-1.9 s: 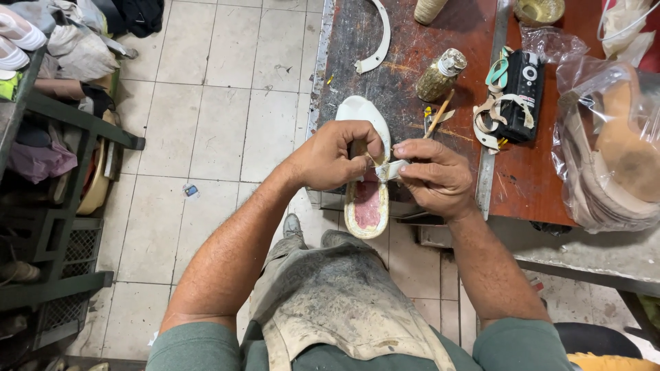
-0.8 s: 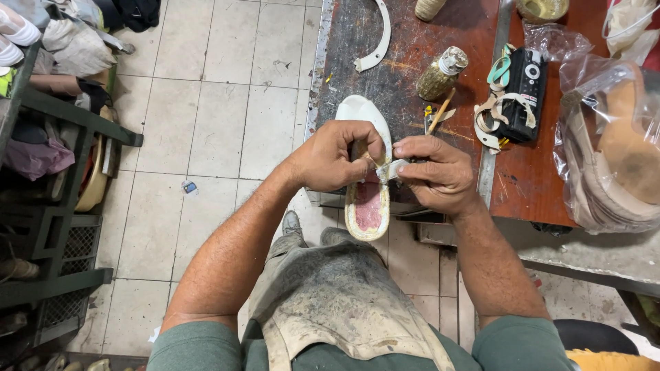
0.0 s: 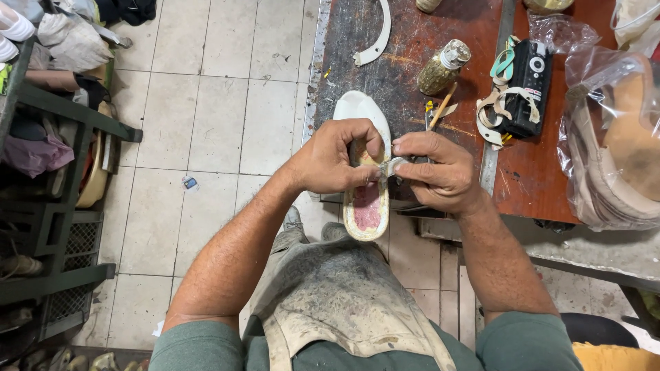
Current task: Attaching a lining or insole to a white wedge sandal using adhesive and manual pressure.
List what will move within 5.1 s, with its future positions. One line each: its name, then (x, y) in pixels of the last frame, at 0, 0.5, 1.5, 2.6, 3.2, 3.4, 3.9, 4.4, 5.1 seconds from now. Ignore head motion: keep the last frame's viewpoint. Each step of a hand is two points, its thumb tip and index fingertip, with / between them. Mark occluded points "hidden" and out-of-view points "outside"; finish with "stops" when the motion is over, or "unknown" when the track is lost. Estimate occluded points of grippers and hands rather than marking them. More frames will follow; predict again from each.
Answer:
white wedge sandal: (364, 167) (364, 166) (364, 167) (367, 162) (376, 166) (342, 165) (327, 145) (328, 146) (333, 144)
left hand: (376, 174)/(376, 156) (379, 173)/(374, 156) (378, 161)/(382, 136) (359, 264)/(369, 219) (345, 244)/(322, 178) (332, 254)/(325, 176) (321, 192)/(325, 168) (354, 180)/(367, 164) (356, 175)/(371, 154)
right hand: (396, 164)/(394, 172) (399, 163)/(394, 171) (389, 165)/(395, 147) (358, 249)/(415, 212) (366, 242)/(382, 227) (351, 256)/(349, 251) (370, 188)/(392, 179) (390, 188)/(387, 159) (431, 188)/(430, 174)

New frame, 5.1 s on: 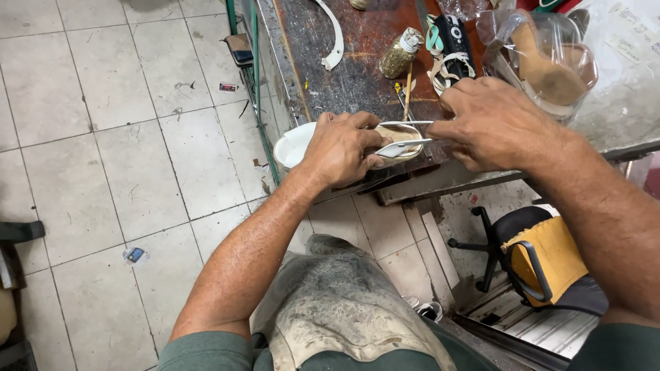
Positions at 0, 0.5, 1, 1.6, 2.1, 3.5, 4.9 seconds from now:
white wedge sandal: (351, 144) (352, 142) (378, 179) (398, 186) (395, 187) (367, 176) (313, 142)
left hand: (381, 163)/(385, 141) (375, 165)/(385, 150) (383, 169)/(384, 132) (385, 156)/(378, 129) (382, 158)/(375, 129) (261, 170)/(309, 123) (304, 155)/(286, 117)
right hand: (455, 149)/(448, 138) (407, 176)/(425, 116) (406, 161)/(411, 117) (413, 162)/(415, 144) (407, 161)/(407, 156) (402, 190)/(423, 151) (348, 232)/(345, 188)

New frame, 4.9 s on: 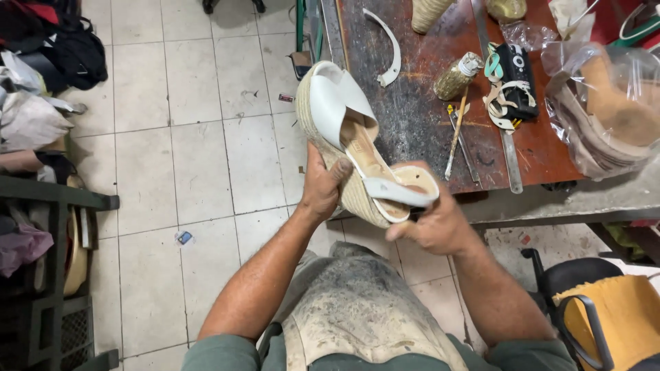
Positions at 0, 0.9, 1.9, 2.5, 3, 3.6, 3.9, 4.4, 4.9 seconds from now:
white wedge sandal: (359, 146) (395, 168) (380, 174) (368, 125) outside outside outside outside hidden
white wedge sandal: (429, 13) (429, 13) (429, 13) (429, 13) (429, 13) (429, 13) outside outside (400, 130)
curved white leather strap: (395, 43) (395, 43) (395, 43) (395, 43) (395, 43) (383, 43) (405, 110) (477, 225) (497, 135)
left hand: (349, 155)/(338, 121) (404, 171)/(400, 113) (411, 176)/(400, 119) (386, 79)/(371, 38) outside outside (454, 15)/outside (404, 13)/outside (403, 179)/(390, 131)
right hand: (381, 233)/(383, 191) (443, 161)/(439, 117) (416, 165)/(423, 129) (480, 159)/(483, 131) (392, 152)/(394, 142) (399, 71)/(399, 57) (423, 135)/(420, 138) (491, 263)/(490, 256) (506, 161)/(516, 142)

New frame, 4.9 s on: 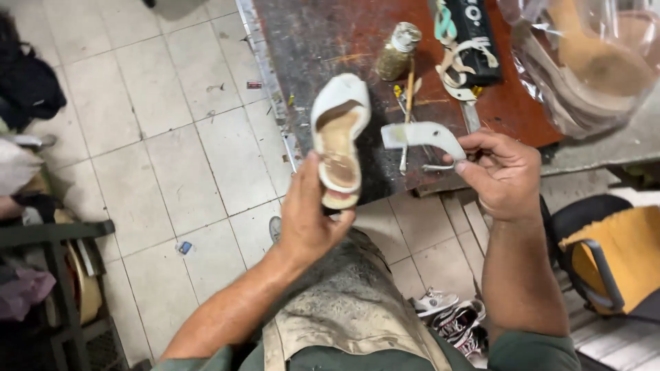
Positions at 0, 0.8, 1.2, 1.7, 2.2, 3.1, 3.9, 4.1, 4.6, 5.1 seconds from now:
white wedge sandal: (339, 139) (348, 160) (300, 135) (341, 156) stops
curved white leather strap: (437, 137) (483, 212) (399, 171) (282, 119) (271, 182) (207, 187) (305, 164) stops
left hand: (346, 199)/(313, 157) (347, 196)/(363, 161) (367, 187)/(380, 178) (282, 126)/(280, 108) (294, 192)/(276, 179) (255, 190)/(232, 185) (325, 170)/(310, 159) (323, 169)/(306, 157) (328, 168)/(307, 155) (328, 164)/(308, 154)
right hand: (454, 163)/(461, 140) (469, 194)/(485, 198) (421, 161)/(422, 161) (393, 173)/(404, 177) (353, 147)/(340, 128) (356, 156)/(342, 130) (358, 156)/(347, 129) stops

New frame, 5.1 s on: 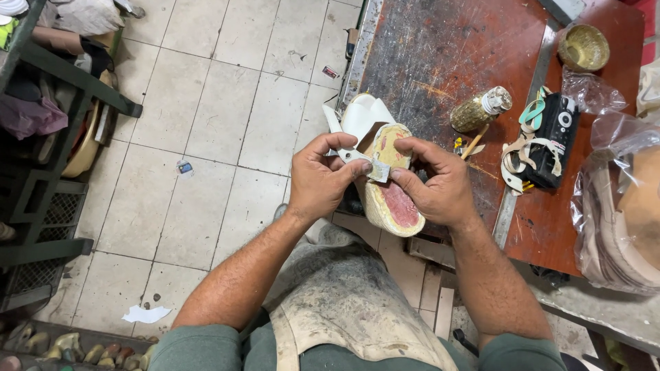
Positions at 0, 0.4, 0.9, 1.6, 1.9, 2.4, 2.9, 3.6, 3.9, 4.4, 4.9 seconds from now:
right hand: (391, 172)/(398, 144) (391, 172)/(396, 144) (379, 175)/(395, 140) (384, 178)/(401, 144) (383, 177)/(399, 144) (382, 176)/(397, 142) (380, 184)/(393, 139) (381, 178)/(393, 135) stops

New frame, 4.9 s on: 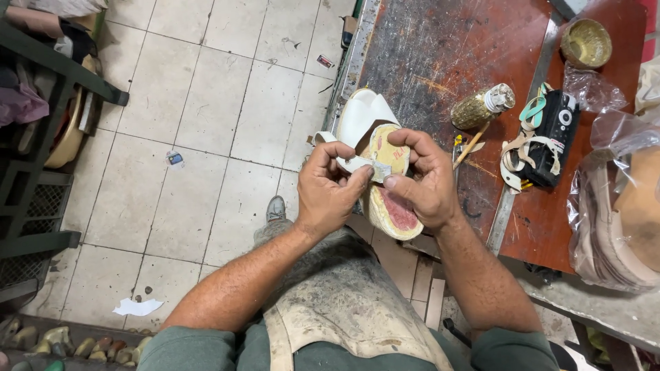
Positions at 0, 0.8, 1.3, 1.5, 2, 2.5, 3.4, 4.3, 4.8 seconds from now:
white wedge sandal: (378, 165) (383, 165) (383, 164) (383, 164) (385, 165) (394, 175) (385, 173) (381, 168) (384, 167)
curved white leather strap: (348, 162) (352, 151) (354, 156) (357, 158) (355, 153) (370, 161) (414, 126) (409, 169) (410, 165)
left hand: (368, 168)/(350, 153) (365, 160)/(355, 143) (375, 161)/(372, 149) (380, 164)/(378, 152) (377, 160)/(376, 149) (380, 181)/(380, 140) (382, 184)/(378, 172) (384, 161)/(397, 157) (386, 161)/(395, 156)
right hand: (386, 179)/(389, 136) (385, 176)/(400, 142) (384, 173)/(408, 148) (384, 175)/(407, 147) (378, 181)/(400, 145) (429, 163)/(430, 136) (422, 147)/(422, 104) (406, 183)/(418, 170) (404, 180)/(418, 171)

